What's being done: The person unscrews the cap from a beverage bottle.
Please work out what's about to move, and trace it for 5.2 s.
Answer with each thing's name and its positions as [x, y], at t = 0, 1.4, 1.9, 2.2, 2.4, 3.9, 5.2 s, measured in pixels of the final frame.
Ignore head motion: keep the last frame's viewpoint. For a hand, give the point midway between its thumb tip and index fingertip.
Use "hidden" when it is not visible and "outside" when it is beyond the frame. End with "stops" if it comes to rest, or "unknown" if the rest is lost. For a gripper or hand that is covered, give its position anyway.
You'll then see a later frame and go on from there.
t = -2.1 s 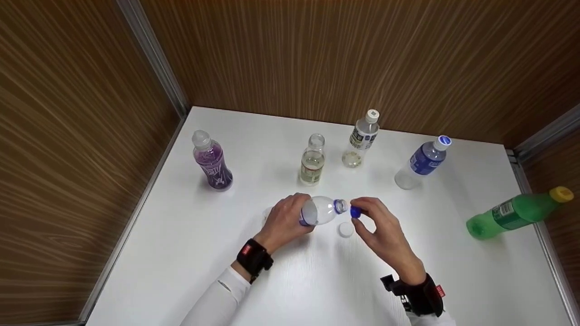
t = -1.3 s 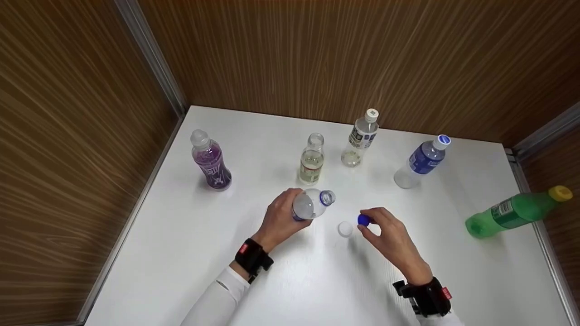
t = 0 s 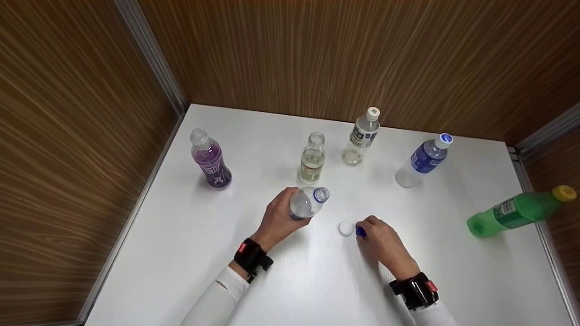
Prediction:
clear water bottle with narrow blue label: [297, 207] [289, 189] [281, 168] [281, 158] stops
left hand: [311, 202] [304, 182] [293, 159] [291, 148] [291, 145] [278, 159] [212, 159]
right hand: [364, 230] [367, 217] stops

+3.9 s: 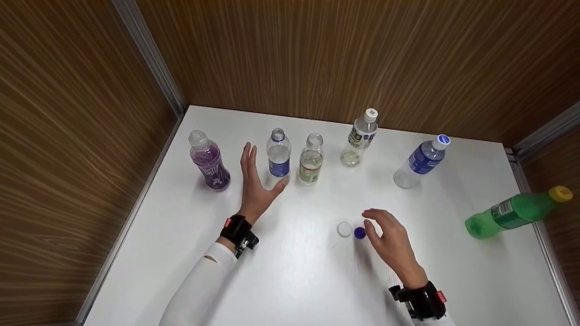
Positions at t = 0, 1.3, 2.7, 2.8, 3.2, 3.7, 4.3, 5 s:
purple-label drink bottle: [210, 164] [210, 164] [214, 166] [216, 168] [231, 182] [262, 202] [286, 211] [295, 214]
translucent domed bottle cap: [198, 139] [198, 139] [205, 138] [209, 141] [227, 159] [276, 188] [318, 206] [337, 212]
left hand: [276, 160] [211, 161] [222, 155] [225, 158] [241, 172] [274, 195] [300, 206] [308, 210]
right hand: [369, 216] [365, 217] [362, 219] [362, 219] [361, 219] [355, 216] [347, 206] [338, 203]

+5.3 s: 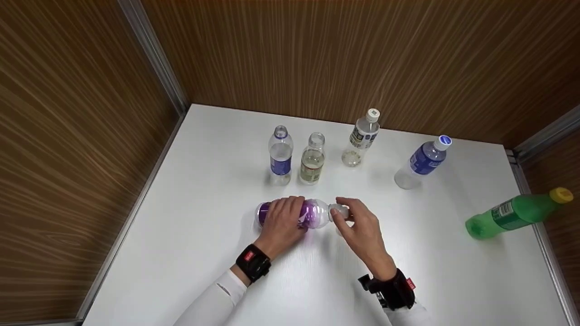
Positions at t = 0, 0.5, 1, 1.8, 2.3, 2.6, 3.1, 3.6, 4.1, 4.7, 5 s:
purple-label drink bottle: [296, 214] [298, 216] [302, 219] [308, 222] [312, 225] [313, 225] [313, 225] [314, 229] [310, 221] [305, 211] [305, 213]
translucent domed bottle cap: [340, 212] [340, 214] [344, 218] [349, 219] [352, 219] [353, 219] [353, 219] [352, 222] [353, 217] [350, 213] [350, 213]
left hand: [309, 210] [311, 212] [313, 217] [322, 219] [326, 224] [326, 225] [327, 225] [328, 231] [323, 220] [317, 210] [318, 211]
right hand: [339, 203] [337, 209] [340, 214] [350, 210] [351, 211] [352, 211] [354, 212] [351, 214] [351, 209] stops

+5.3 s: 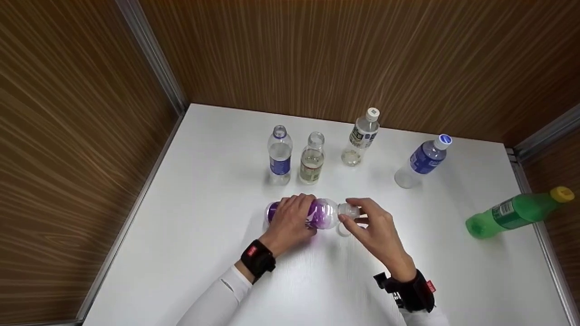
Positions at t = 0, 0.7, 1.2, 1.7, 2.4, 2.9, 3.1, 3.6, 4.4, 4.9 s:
purple-label drink bottle: [306, 214] [312, 224] [307, 214] [307, 213] [312, 218] [311, 219] [309, 218] [306, 215] [303, 211] [302, 210]
translucent domed bottle cap: [350, 212] [348, 216] [351, 210] [350, 209] [351, 211] [351, 211] [353, 210] [359, 210] [372, 218] [377, 221]
left hand: [319, 212] [326, 224] [321, 213] [319, 211] [324, 216] [324, 216] [322, 216] [318, 213] [313, 209] [312, 208]
right hand: [348, 208] [346, 214] [349, 203] [347, 205] [347, 207] [347, 208] [349, 207] [355, 207] [370, 214] [376, 220]

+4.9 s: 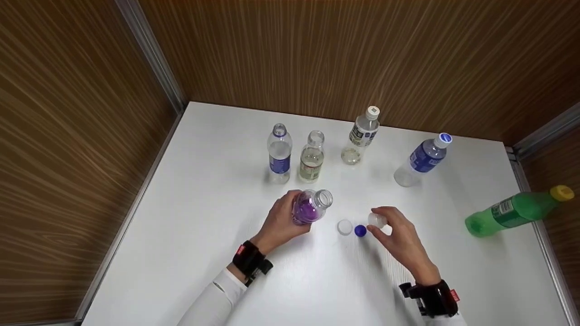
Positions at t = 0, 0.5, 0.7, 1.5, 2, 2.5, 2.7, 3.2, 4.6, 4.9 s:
purple-label drink bottle: [302, 209] [302, 210] [302, 209] [300, 210] [297, 210] [283, 203] [271, 196] [246, 179] [238, 155] [238, 154]
translucent domed bottle cap: [377, 220] [378, 228] [378, 230] stops
left hand: [312, 207] [311, 207] [311, 207] [310, 208] [307, 207] [293, 198] [282, 190] [257, 169] [246, 146] [244, 147]
right hand: [376, 218] [377, 226] [378, 227] [375, 231] [375, 231] [378, 223] [382, 219] stops

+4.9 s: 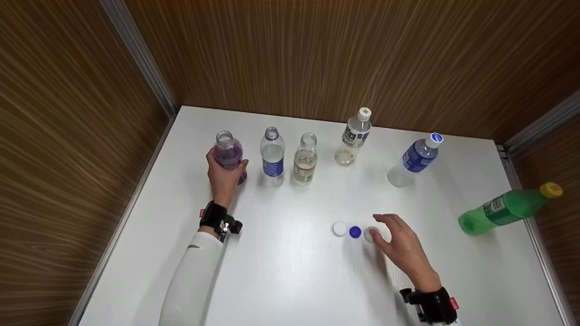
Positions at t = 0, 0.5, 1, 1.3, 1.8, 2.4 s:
left hand: [237, 151] [237, 152] [229, 167] [232, 180] [235, 187] [243, 190]
right hand: [377, 222] [375, 221] [372, 202] [371, 181] [372, 148] [369, 128]

